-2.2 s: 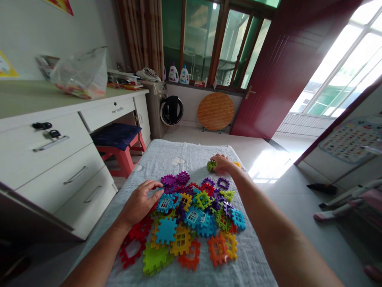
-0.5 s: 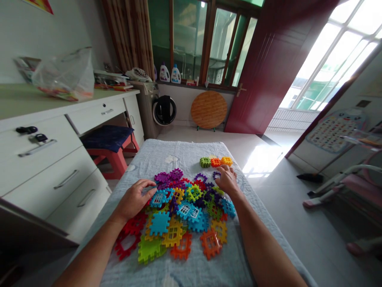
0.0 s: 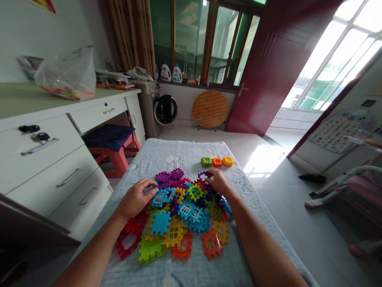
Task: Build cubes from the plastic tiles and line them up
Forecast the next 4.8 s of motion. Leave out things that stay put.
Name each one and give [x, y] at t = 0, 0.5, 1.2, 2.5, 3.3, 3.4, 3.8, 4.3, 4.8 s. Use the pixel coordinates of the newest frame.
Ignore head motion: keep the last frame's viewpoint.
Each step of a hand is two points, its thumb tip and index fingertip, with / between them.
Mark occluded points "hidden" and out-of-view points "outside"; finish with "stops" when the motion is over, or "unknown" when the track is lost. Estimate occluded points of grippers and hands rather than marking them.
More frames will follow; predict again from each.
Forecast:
dark purple frame tile: [204, 175] [206, 175] [220, 173] [191, 163] stops
dark purple frame tile: hidden hidden [220, 176] [191, 165] [191, 165] [192, 164] [192, 164] [194, 164] hidden
right hand: [206, 179]/[205, 176] [208, 178]/[208, 176] [223, 176]/[222, 168] [193, 168]/[191, 157] [194, 169]/[189, 160] [195, 167]/[190, 158] [196, 167]/[190, 159] [194, 149]/[193, 144] [179, 173]/[175, 173]

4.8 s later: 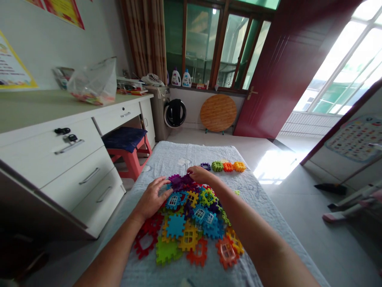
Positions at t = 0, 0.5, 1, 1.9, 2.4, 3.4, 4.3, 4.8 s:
solid magenta tile: [175, 179] [175, 179] [175, 179] [175, 179] [167, 171] [178, 166] [193, 169] [191, 169]
left hand: [172, 189]/[171, 184] [175, 193]/[175, 189] [171, 189]/[171, 186] [167, 183]/[167, 177] [166, 173]/[164, 179] [175, 174]/[180, 163] [187, 178]/[191, 171] unknown
right hand: [191, 176]/[187, 176] [196, 180]/[190, 175] [195, 172]/[194, 170] [226, 184]/[222, 183] [229, 183]/[226, 181] [235, 182]/[232, 180] stops

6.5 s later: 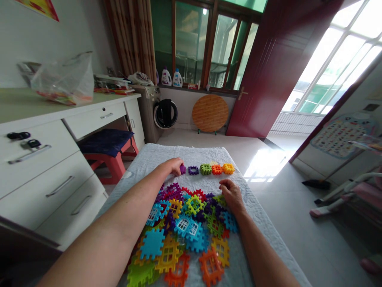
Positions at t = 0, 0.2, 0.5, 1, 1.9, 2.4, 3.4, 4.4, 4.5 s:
magenta toothed tile: hidden hidden hidden [157, 186] [160, 177] [161, 183] [174, 182] [176, 186] [175, 186]
left hand: [177, 175]/[182, 171] [177, 175]/[182, 171] [176, 176]/[183, 165] [155, 181]/[160, 173] [153, 179]/[157, 177] [158, 192]/[163, 182] [173, 190]/[175, 181] [169, 195]/[178, 185] [170, 196]/[177, 187]

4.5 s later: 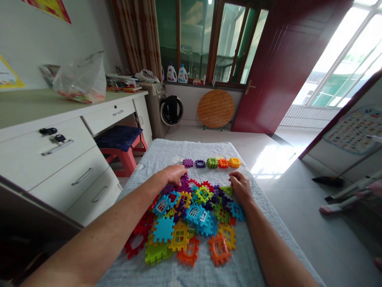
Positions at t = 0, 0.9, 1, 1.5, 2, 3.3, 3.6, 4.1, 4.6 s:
magenta toothed tile: [184, 178] [171, 174] [171, 173] [188, 160] stops
left hand: [179, 186]/[185, 179] [164, 181]/[172, 176] [165, 181]/[172, 176] [185, 166]/[188, 159] [186, 167]/[190, 161] [172, 184]/[172, 171] [185, 181]/[187, 178] [176, 184]/[178, 183] [175, 182]/[174, 180]

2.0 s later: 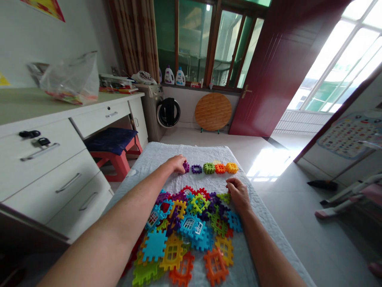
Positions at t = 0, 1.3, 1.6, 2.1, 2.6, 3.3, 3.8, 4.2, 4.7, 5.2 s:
left hand: [181, 173]/[186, 166] [166, 192]/[166, 177] [180, 189]/[182, 185] [170, 193]/[171, 192] [168, 190]/[168, 187] [182, 200]/[187, 194] [166, 206]/[162, 193] [162, 203]/[166, 189] [165, 179]/[168, 177] [164, 189]/[163, 178]

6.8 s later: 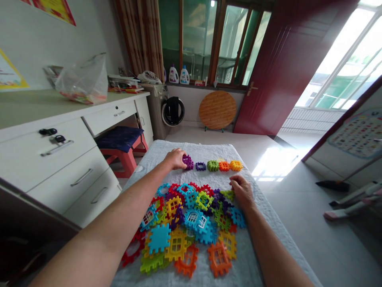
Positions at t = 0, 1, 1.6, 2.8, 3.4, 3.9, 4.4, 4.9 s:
light blue tile with white window: [148, 217] [148, 217] [148, 217] [144, 222] [143, 202] [144, 183] [146, 183] [151, 177]
left hand: [186, 166]/[186, 158] [177, 170]/[178, 158] [162, 192]/[162, 188] [150, 230]/[151, 212] [144, 201]/[156, 182] [149, 181]/[154, 175] [149, 188]/[153, 177] [153, 184]/[158, 172]

